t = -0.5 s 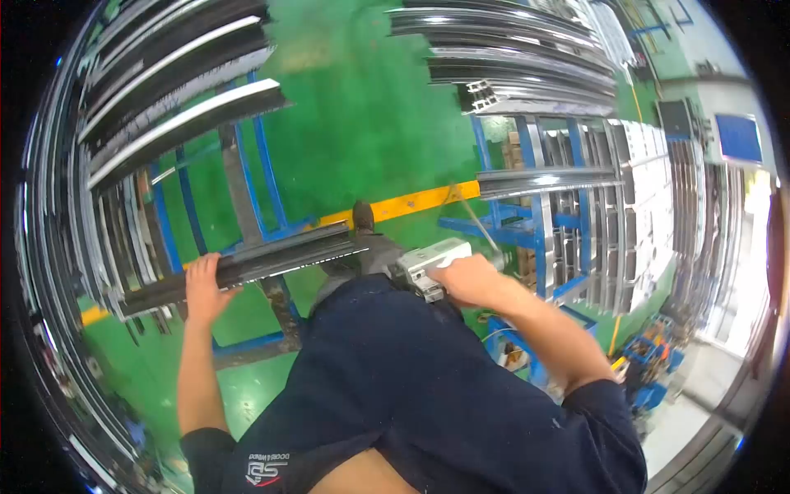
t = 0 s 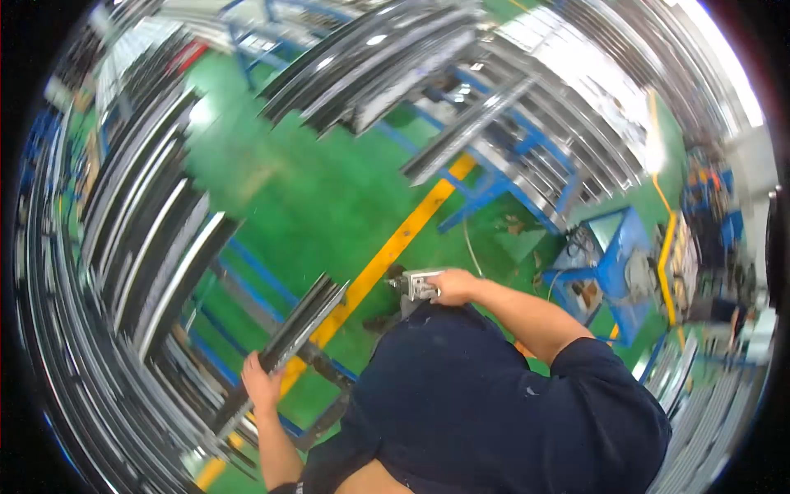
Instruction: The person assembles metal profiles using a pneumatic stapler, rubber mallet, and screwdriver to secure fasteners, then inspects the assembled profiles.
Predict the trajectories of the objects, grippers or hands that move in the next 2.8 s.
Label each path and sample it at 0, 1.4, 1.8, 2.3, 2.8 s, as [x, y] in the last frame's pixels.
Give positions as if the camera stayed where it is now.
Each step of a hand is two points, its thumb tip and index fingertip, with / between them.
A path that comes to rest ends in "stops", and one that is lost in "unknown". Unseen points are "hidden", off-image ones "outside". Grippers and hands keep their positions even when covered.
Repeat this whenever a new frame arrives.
silver pneumatic stapler: [420, 285] [627, 297] [624, 285] [616, 281] [626, 281]
left hand: [283, 372]/[253, 352] [509, 258]/[497, 257] [535, 243]/[524, 241] [568, 260]/[558, 256] [566, 262]/[558, 257]
right hand: [432, 301]/[431, 289] [622, 305]/[622, 304] [616, 286]/[616, 286] [601, 273]/[607, 276] [604, 297]/[613, 303]

